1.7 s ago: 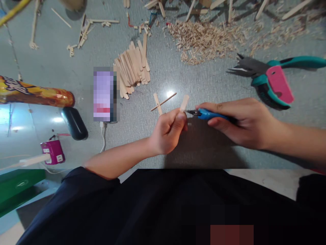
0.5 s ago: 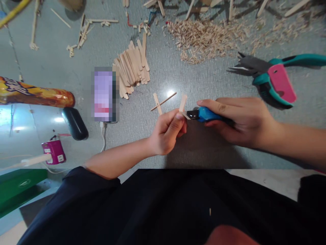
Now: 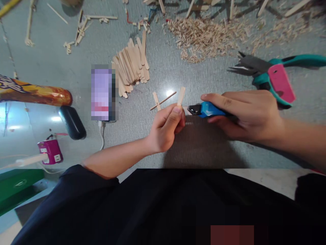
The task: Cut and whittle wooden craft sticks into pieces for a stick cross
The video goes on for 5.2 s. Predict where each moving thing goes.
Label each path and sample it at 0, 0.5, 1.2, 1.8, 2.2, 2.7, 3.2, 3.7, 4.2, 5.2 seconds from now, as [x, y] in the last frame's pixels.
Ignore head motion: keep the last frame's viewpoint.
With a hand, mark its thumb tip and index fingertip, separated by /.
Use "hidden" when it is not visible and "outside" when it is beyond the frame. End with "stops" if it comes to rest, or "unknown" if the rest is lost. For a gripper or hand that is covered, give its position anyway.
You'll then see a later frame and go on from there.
blue utility knife: [215, 111] [214, 113] [214, 118] [214, 112] [214, 112] [214, 113] [213, 111] [215, 109] [214, 111] [215, 109]
flat wooden craft stick: [179, 103] [181, 108] [182, 113] [180, 107] [180, 107] [182, 109] [180, 107] [181, 106] [183, 109] [180, 106]
left hand: [183, 107]/[179, 127] [183, 114]/[180, 133] [184, 122]/[183, 135] [183, 117]/[181, 131] [182, 115]/[181, 131] [187, 119]/[181, 134] [185, 116]/[181, 131] [182, 115]/[180, 130] [186, 118]/[182, 132] [186, 112]/[185, 126]
right hand: [207, 119]/[200, 101] [208, 122]/[197, 107] [206, 124]/[194, 112] [203, 118]/[202, 100] [208, 121]/[200, 103] [209, 119]/[196, 112] [203, 116]/[201, 101] [205, 121]/[199, 102] [209, 121]/[196, 108] [210, 119]/[199, 107]

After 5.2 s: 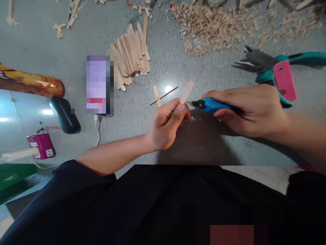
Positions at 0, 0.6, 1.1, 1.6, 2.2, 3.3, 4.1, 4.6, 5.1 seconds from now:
blue utility knife: [218, 105] [217, 109] [216, 112] [218, 107] [215, 112] [219, 106] [216, 111] [217, 109] [216, 108]
flat wooden craft stick: [182, 101] [185, 109] [184, 109] [182, 101] [184, 109] [181, 102] [184, 106] [184, 104] [181, 101]
left hand: [189, 107]/[185, 123] [189, 119]/[177, 131] [189, 119]/[180, 132] [185, 105]/[173, 124] [188, 116]/[175, 131] [181, 103]/[172, 123] [190, 113]/[174, 129] [190, 107]/[174, 125] [183, 102]/[173, 123]

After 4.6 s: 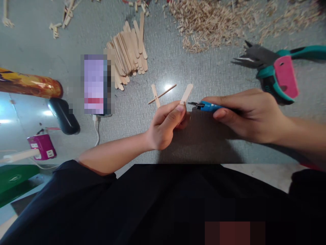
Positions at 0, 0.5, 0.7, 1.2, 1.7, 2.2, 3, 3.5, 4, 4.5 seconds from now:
blue utility knife: [216, 107] [216, 106] [216, 106] [221, 102] [216, 104] stops
left hand: [188, 105]/[173, 124] [181, 101]/[172, 122] [184, 106]/[172, 124] [184, 99]/[173, 121] [184, 103]/[174, 123] [189, 110]/[174, 127] [187, 107]/[175, 125] [190, 110]/[175, 126] [189, 103]/[174, 123] [191, 102]/[175, 123]
right hand: [209, 118]/[195, 114] [210, 116]/[200, 104] [209, 114]/[198, 104] [208, 113]/[206, 96] [210, 115]/[202, 101] [210, 113]/[201, 103] [206, 115]/[203, 99] [209, 113]/[200, 102] [206, 113]/[203, 99] [204, 114]/[203, 98]

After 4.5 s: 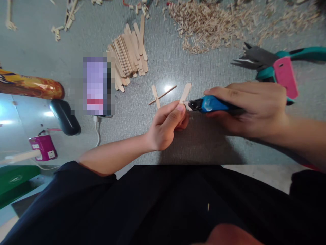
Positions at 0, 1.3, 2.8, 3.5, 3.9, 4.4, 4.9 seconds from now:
blue utility knife: [216, 104] hidden [275, 115] [252, 120] [248, 120] [248, 120] [243, 128]
flat wooden craft stick: [182, 101] [202, 130] [194, 100] stops
left hand: [190, 103]/[175, 124] [199, 132]/[199, 133] [195, 142]/[202, 112] [199, 143]/[203, 110] stops

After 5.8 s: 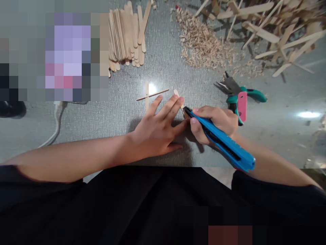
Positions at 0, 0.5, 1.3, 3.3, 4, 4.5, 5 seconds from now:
blue utility knife: [219, 137] [224, 138] [210, 143] hidden [221, 140] stops
right hand: [192, 120]/[191, 116] [197, 123]/[200, 116] [189, 124]/[188, 126] unknown

